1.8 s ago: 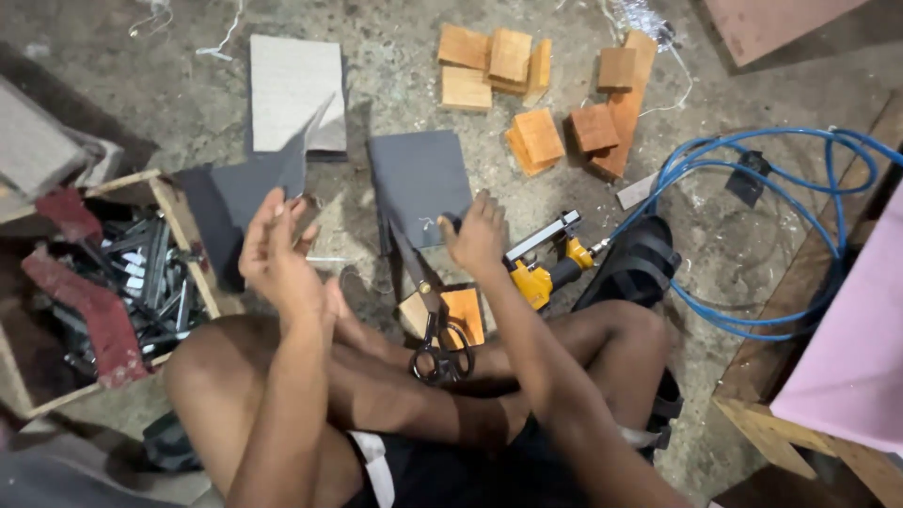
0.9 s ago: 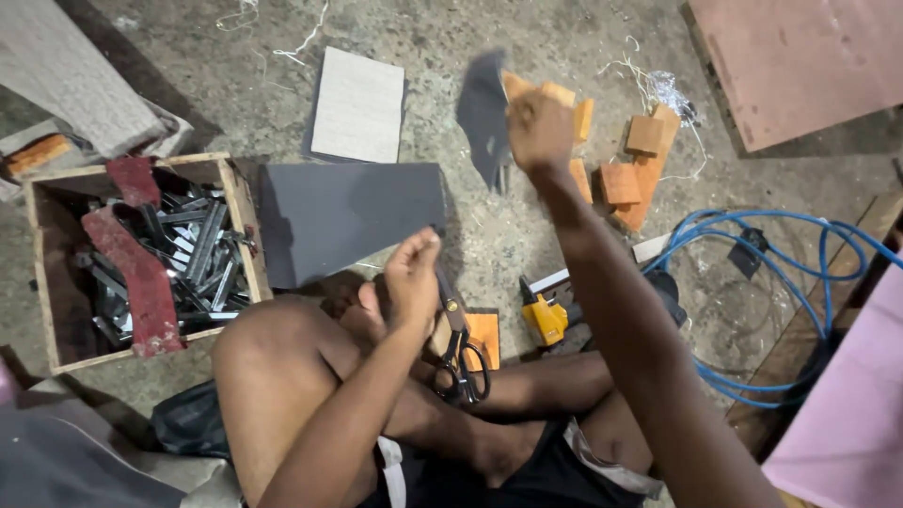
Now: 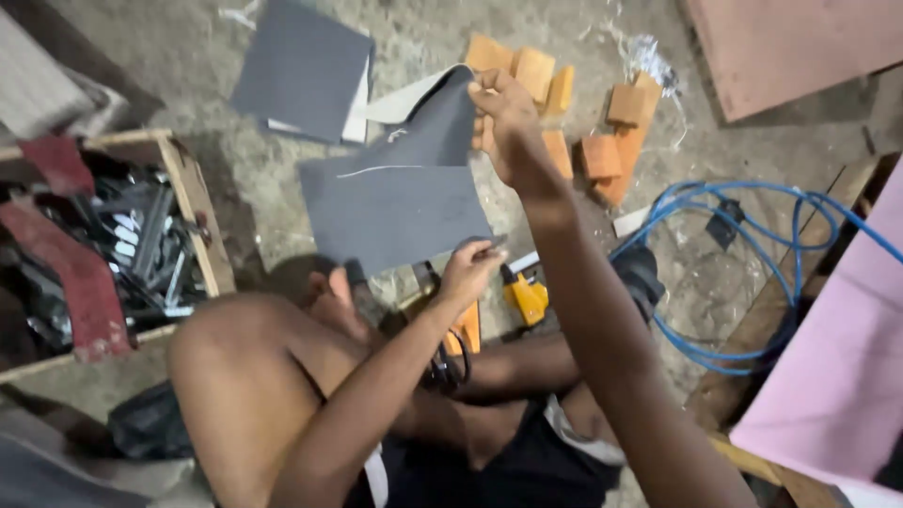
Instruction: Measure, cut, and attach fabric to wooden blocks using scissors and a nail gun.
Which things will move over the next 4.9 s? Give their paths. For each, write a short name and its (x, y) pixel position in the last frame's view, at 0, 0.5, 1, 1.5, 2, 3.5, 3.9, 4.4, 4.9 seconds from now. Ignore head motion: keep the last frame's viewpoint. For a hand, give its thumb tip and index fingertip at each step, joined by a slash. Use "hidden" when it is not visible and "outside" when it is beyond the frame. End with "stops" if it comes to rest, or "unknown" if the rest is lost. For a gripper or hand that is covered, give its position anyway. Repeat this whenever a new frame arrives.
gray fabric piece with white thread mark: (430, 120) (427, 217) (433, 214) (437, 213) stops
gray fabric strip: (395, 214) (356, 222) (358, 221) (355, 225) (347, 215) stops
black-handled scissors: (440, 332) (440, 332) (440, 332) (440, 332) (437, 332) (438, 363) (433, 345) (426, 327) (424, 330)
left hand: (497, 249)/(489, 238) (385, 291)/(357, 261) (365, 256)/(316, 213) (354, 254)/(304, 224) (331, 237)/(310, 229) (334, 250)/(303, 234) (333, 251)/(302, 235) (327, 258)/(302, 239) (325, 255)/(303, 238)
right hand: (477, 108)/(479, 109) (466, 224)/(474, 207) (475, 221)/(482, 209) (479, 225)/(492, 212) (452, 386)/(466, 358) (450, 398)/(451, 418) (443, 374)/(446, 403) (428, 351)/(434, 384) (419, 356)/(430, 378)

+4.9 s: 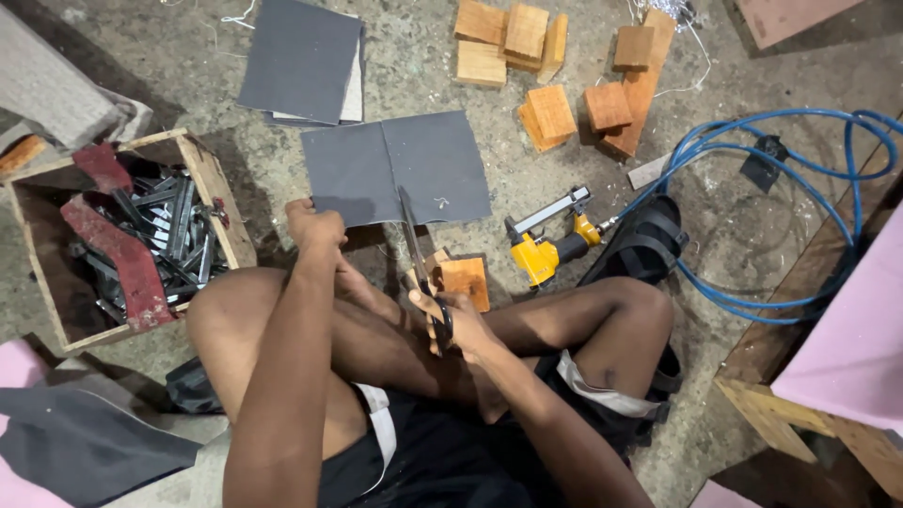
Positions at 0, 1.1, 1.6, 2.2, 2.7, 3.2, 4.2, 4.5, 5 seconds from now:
black-handled scissors: (423, 275) (417, 258) (416, 254) (415, 238) (413, 231) (412, 238) (405, 201) (406, 200) (406, 188)
right hand: (415, 294)/(429, 317) (405, 273)/(415, 290) (401, 269)/(417, 287) (408, 254)/(418, 277) (405, 247)/(414, 271) (401, 251)/(414, 267) (391, 213)/(407, 236) (390, 209)/(408, 227) (391, 202)/(409, 221)

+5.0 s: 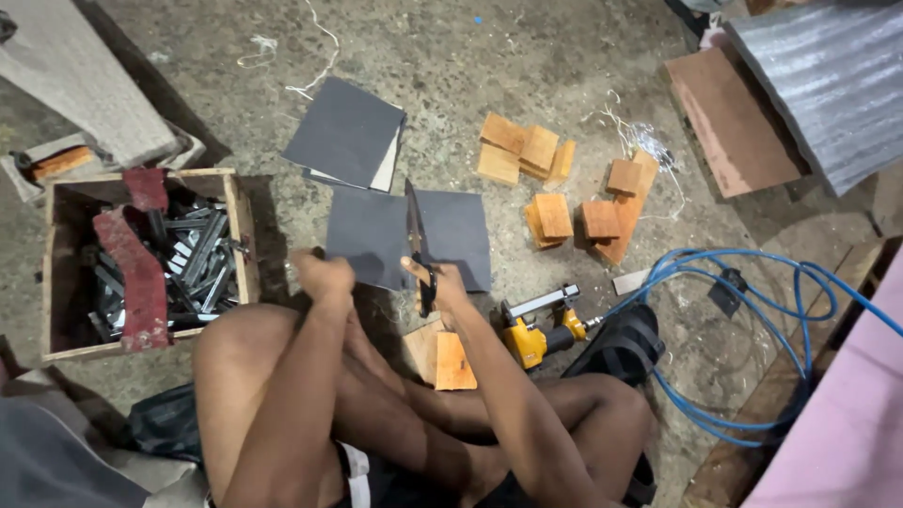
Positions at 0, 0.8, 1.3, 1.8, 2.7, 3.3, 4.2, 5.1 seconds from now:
gray fabric piece with white thread mark: (453, 240) (454, 226) (452, 231) (440, 150) (342, 134) stops
gray fabric strip: (367, 237) (276, 181) (299, 198) (285, 194) (501, 234) (488, 280) (445, 261) (441, 240)
black-handled scissors: (420, 254) (400, 260) stops
light wooden block: (538, 148) (538, 148) (538, 148) (538, 148) (538, 148) (538, 148) (527, 143) (447, 270)
left hand: (341, 263)/(317, 254) (243, 195)/(216, 176) (254, 202)/(236, 186) (241, 202)/(219, 185) (454, 274)/(457, 240) (456, 293)/(447, 279) (441, 285)/(431, 273) (418, 262)/(411, 243)
right hand: (407, 265)/(418, 284) (464, 250)/(509, 232) (455, 255)/(470, 243) (435, 129)/(441, 112) (530, 307)/(540, 291) (519, 306)/(534, 288) (515, 153)/(529, 118) (454, 293)/(470, 237)

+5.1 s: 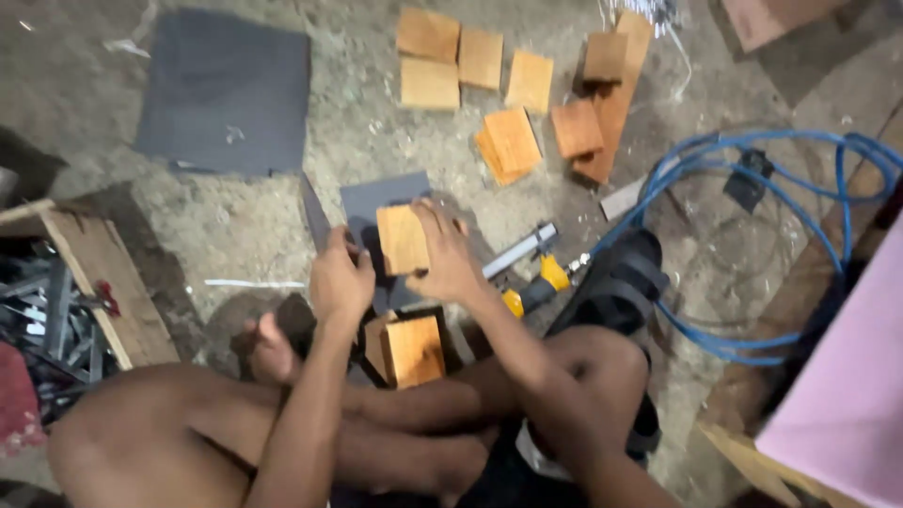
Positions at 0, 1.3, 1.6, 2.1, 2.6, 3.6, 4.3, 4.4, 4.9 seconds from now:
gray fabric strip: (384, 212) (389, 215) (388, 209) (387, 204) (386, 207) (293, 144) (224, 110) stops
light wooden block: (404, 238) (395, 234) (395, 235) (391, 229) (394, 235) (271, 124) (194, 83) stops
left hand: (360, 247)/(347, 224) (372, 248)/(358, 228) (379, 245)/(368, 237) (382, 243)/(379, 240) (363, 237)/(357, 224) (259, 127)/(247, 115) (242, 161)/(150, 101) (267, 170)/(179, 80) (232, 175)/(221, 106)
right hand: (413, 272)/(417, 202) (425, 239)/(434, 229) (418, 243)/(424, 223) (410, 254)/(407, 228) (419, 238)/(423, 215) (415, 262)/(412, 245) (405, 320)/(406, 290) stops

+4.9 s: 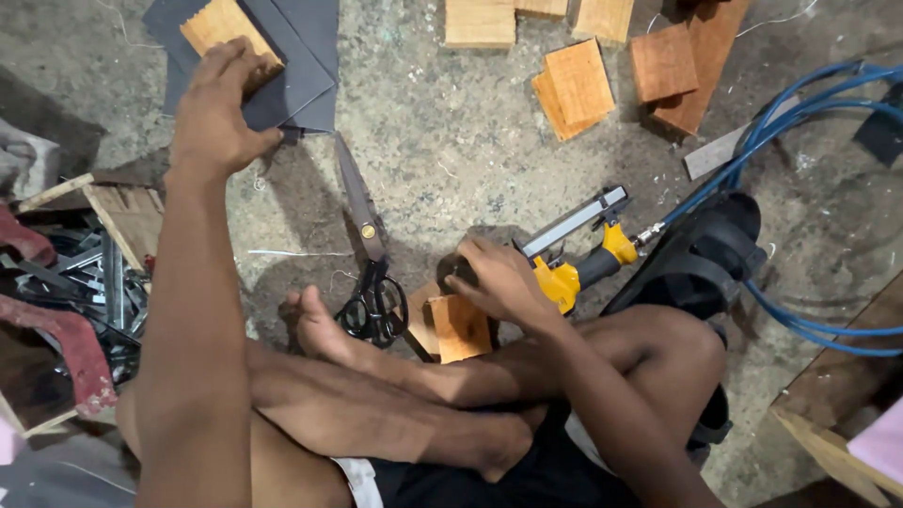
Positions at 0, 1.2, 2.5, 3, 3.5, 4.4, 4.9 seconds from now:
left hand: (282, 136)/(264, 61) (268, 120)/(261, 100) (270, 121)/(268, 104) (251, 92)/(242, 67) (246, 120)/(266, 119) (297, 153)/(278, 126) (291, 136)/(278, 123)

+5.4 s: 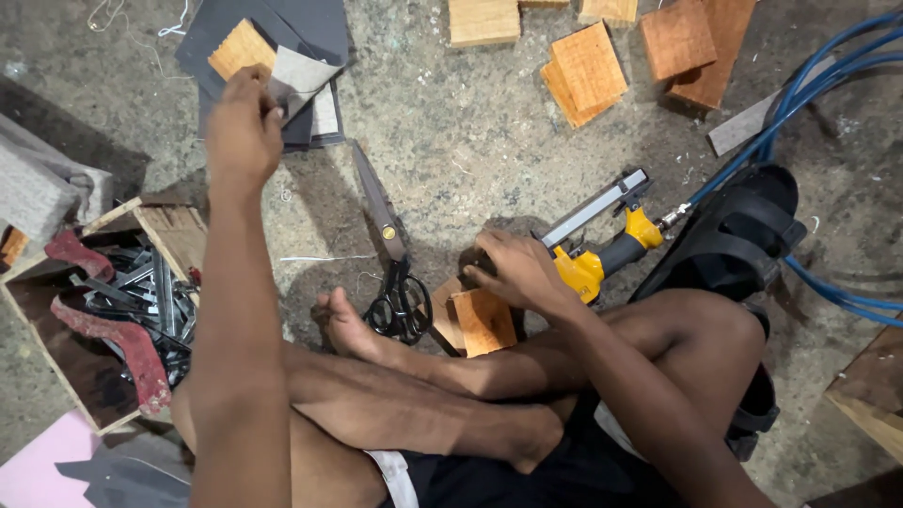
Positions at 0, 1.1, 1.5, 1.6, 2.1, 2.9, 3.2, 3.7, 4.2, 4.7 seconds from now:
left hand: (280, 107)/(272, 102) (271, 114)/(281, 107) (311, 135)/(304, 111) (311, 135)/(304, 112) (277, 107)/(279, 88) (313, 137)/(306, 113) (305, 122)/(303, 115) (285, 121)/(292, 113) (313, 148)/(305, 119) (309, 126)/(299, 126)

